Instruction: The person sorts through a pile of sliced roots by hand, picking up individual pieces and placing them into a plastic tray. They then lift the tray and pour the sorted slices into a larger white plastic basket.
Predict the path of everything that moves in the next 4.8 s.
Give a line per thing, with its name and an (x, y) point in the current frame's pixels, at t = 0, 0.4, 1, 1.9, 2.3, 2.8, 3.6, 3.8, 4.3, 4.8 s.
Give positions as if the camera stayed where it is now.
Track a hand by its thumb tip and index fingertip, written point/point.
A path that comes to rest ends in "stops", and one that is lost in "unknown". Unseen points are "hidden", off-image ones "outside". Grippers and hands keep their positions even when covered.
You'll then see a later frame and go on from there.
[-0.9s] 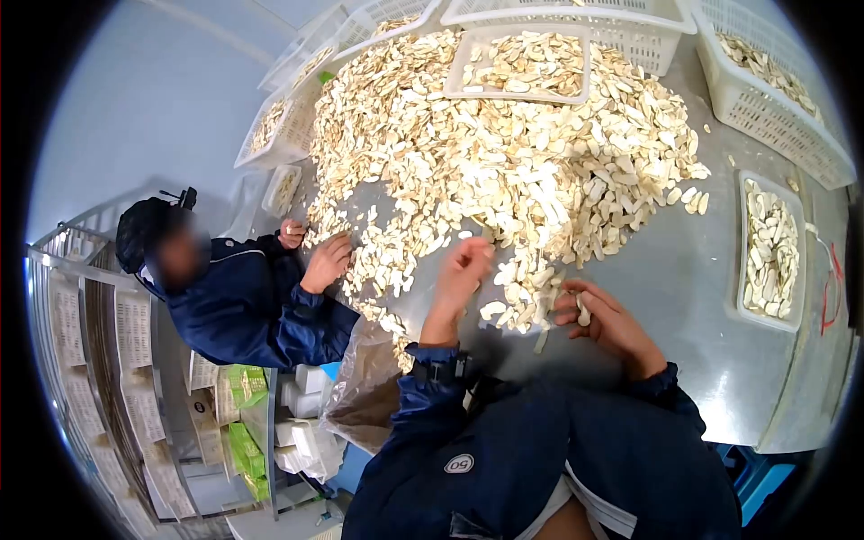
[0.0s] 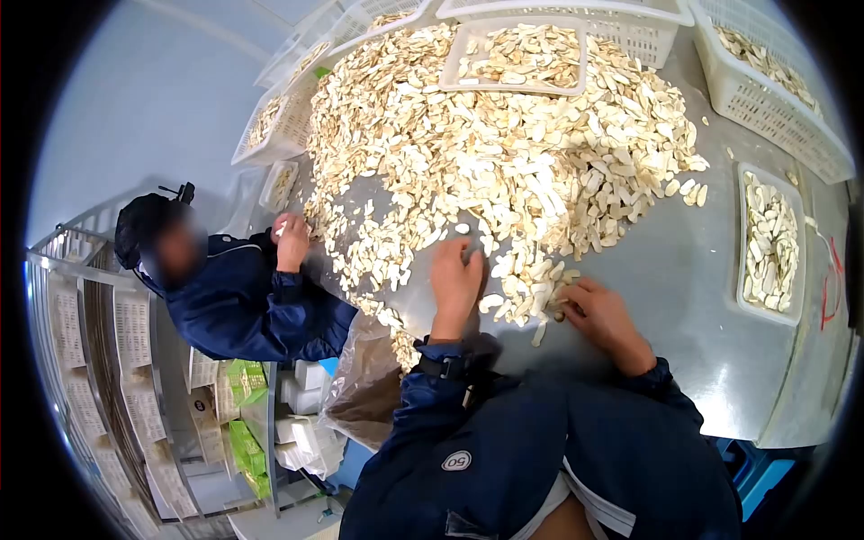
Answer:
small oval root slice: hidden hidden hidden hidden (478, 255) (506, 260) (516, 268) (531, 277) (573, 288) (573, 291)
left hand: (475, 253)/(467, 245) (474, 252)/(466, 242) (490, 246)/(483, 239) (488, 247)/(487, 238) (474, 259)/(474, 255) (508, 265)/(504, 256) (508, 271)/(507, 260) (517, 269)/(523, 263) (517, 261)/(511, 252) (517, 251)/(511, 245)
right hand: (566, 306)/(563, 295) (583, 287)/(565, 288) (577, 289)/(562, 289) stops

